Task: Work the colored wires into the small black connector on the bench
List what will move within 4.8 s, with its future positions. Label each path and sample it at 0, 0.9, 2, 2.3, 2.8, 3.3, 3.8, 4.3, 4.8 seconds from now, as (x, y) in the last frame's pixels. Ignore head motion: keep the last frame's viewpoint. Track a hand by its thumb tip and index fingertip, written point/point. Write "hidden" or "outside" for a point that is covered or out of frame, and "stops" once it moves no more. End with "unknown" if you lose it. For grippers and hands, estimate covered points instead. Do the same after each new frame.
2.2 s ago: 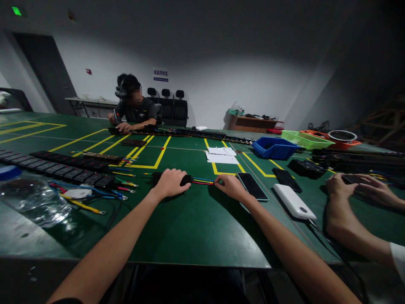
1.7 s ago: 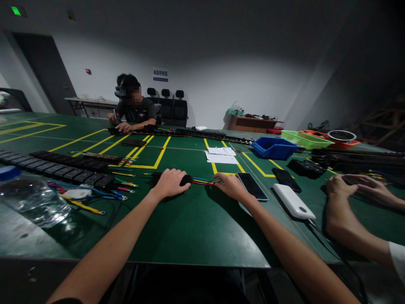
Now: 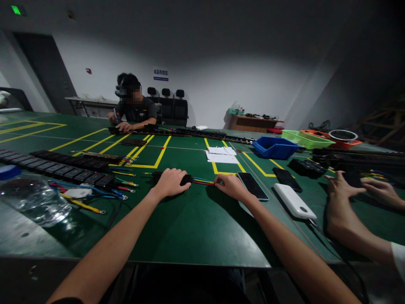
bundle of colored wires: (204, 182) (204, 181) (204, 182) (204, 182) (204, 182) (204, 182) (204, 182) (208, 176) (208, 173)
right hand: (218, 184)/(215, 184) (218, 184)/(215, 182) (218, 184)/(215, 184) (218, 185)/(215, 186) (218, 185)/(214, 181) (218, 185)/(215, 184) (218, 185)/(215, 184) (221, 178)/(218, 174) (221, 173)/(220, 171)

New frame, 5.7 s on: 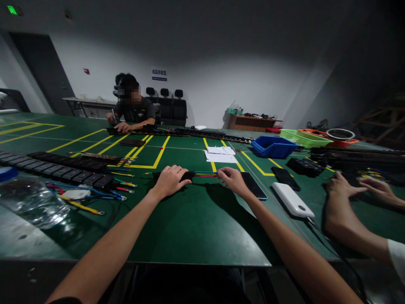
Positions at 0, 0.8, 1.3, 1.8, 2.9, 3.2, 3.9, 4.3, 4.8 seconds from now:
right hand: (218, 172)/(217, 174) (218, 173)/(217, 173) (219, 171)/(219, 172) (219, 169)/(218, 172) (225, 176)/(220, 169) (222, 181)/(216, 176) (220, 182)/(215, 179) (217, 182)/(216, 179) (216, 182)/(215, 181)

